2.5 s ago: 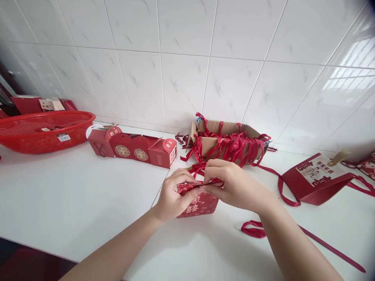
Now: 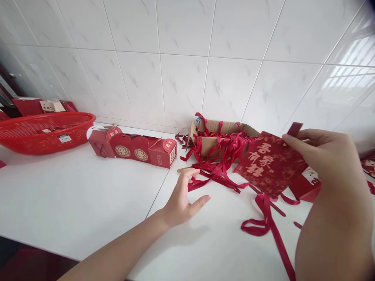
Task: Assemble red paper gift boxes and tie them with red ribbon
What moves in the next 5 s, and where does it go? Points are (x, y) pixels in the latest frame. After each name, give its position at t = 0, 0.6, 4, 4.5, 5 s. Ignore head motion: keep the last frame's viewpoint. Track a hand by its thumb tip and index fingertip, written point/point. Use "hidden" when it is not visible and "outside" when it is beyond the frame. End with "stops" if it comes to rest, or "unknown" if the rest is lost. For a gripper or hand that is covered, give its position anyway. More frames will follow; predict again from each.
red floral gift box with strap handle: (270, 162) (286, 170) stops
small faceted red gift box: (163, 153) (163, 153) (208, 170) (204, 166) (203, 164)
long red satin ribbon: (265, 217) (265, 217) (265, 217) (265, 217) (239, 221)
left hand: (207, 196)/(200, 174) (205, 192)/(202, 174) (202, 192)/(193, 165) (200, 191)/(192, 164) (200, 187)/(192, 161)
right hand: (282, 140)/(286, 143) (303, 137)/(303, 135) unknown

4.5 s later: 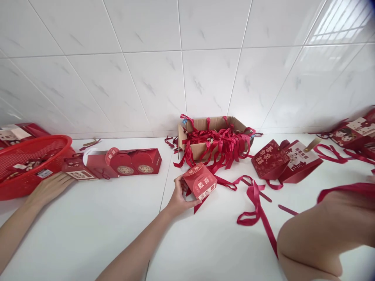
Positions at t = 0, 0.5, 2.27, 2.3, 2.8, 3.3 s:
small faceted red gift box: (199, 183) (198, 181) (202, 196) (201, 197) (206, 209) hidden
long red satin ribbon: (256, 209) (236, 215) (235, 205) (234, 205) (242, 207) (241, 214)

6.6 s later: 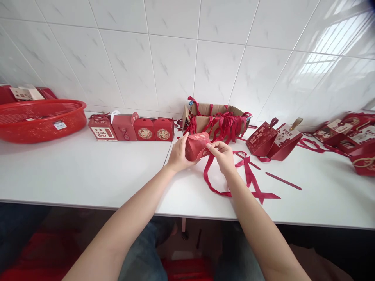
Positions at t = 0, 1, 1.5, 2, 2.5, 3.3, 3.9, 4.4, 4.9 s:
small faceted red gift box: (197, 146) (196, 146) (202, 150) (203, 153) (203, 153) (203, 154) (203, 154) (203, 154) (196, 147)
long red satin ribbon: (218, 183) (226, 172) (220, 173) (219, 171) (218, 171) (218, 171) (218, 171) (218, 169) (221, 151)
left hand: (200, 159)/(189, 133) (200, 160)/(187, 132) (202, 163)/(199, 138) (205, 165)/(205, 140) (204, 165)/(204, 141) (205, 166)/(204, 142) (206, 166)/(205, 143) (205, 165)/(204, 143) (200, 159)/(190, 134)
right hand: (208, 145)/(211, 151) (244, 140)/(244, 140) (222, 139)/(227, 138) (216, 141)/(222, 141) (216, 142)/(221, 142) (215, 142)/(220, 137) (216, 143)/(216, 142) (216, 142)/(218, 139) (242, 147)/(236, 146)

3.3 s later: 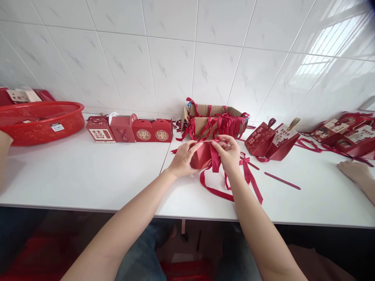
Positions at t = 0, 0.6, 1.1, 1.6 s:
small faceted red gift box: (202, 155) (201, 155) (201, 155) (194, 148)
long red satin ribbon: (217, 172) (216, 171) (216, 170) (219, 152)
left hand: (203, 167)/(202, 143) (205, 167)/(203, 144) (204, 166)/(203, 143) (199, 160)/(189, 135)
right hand: (213, 143)/(218, 138) (214, 143)/(214, 143) (214, 143)/(216, 140) (240, 147)/(234, 146)

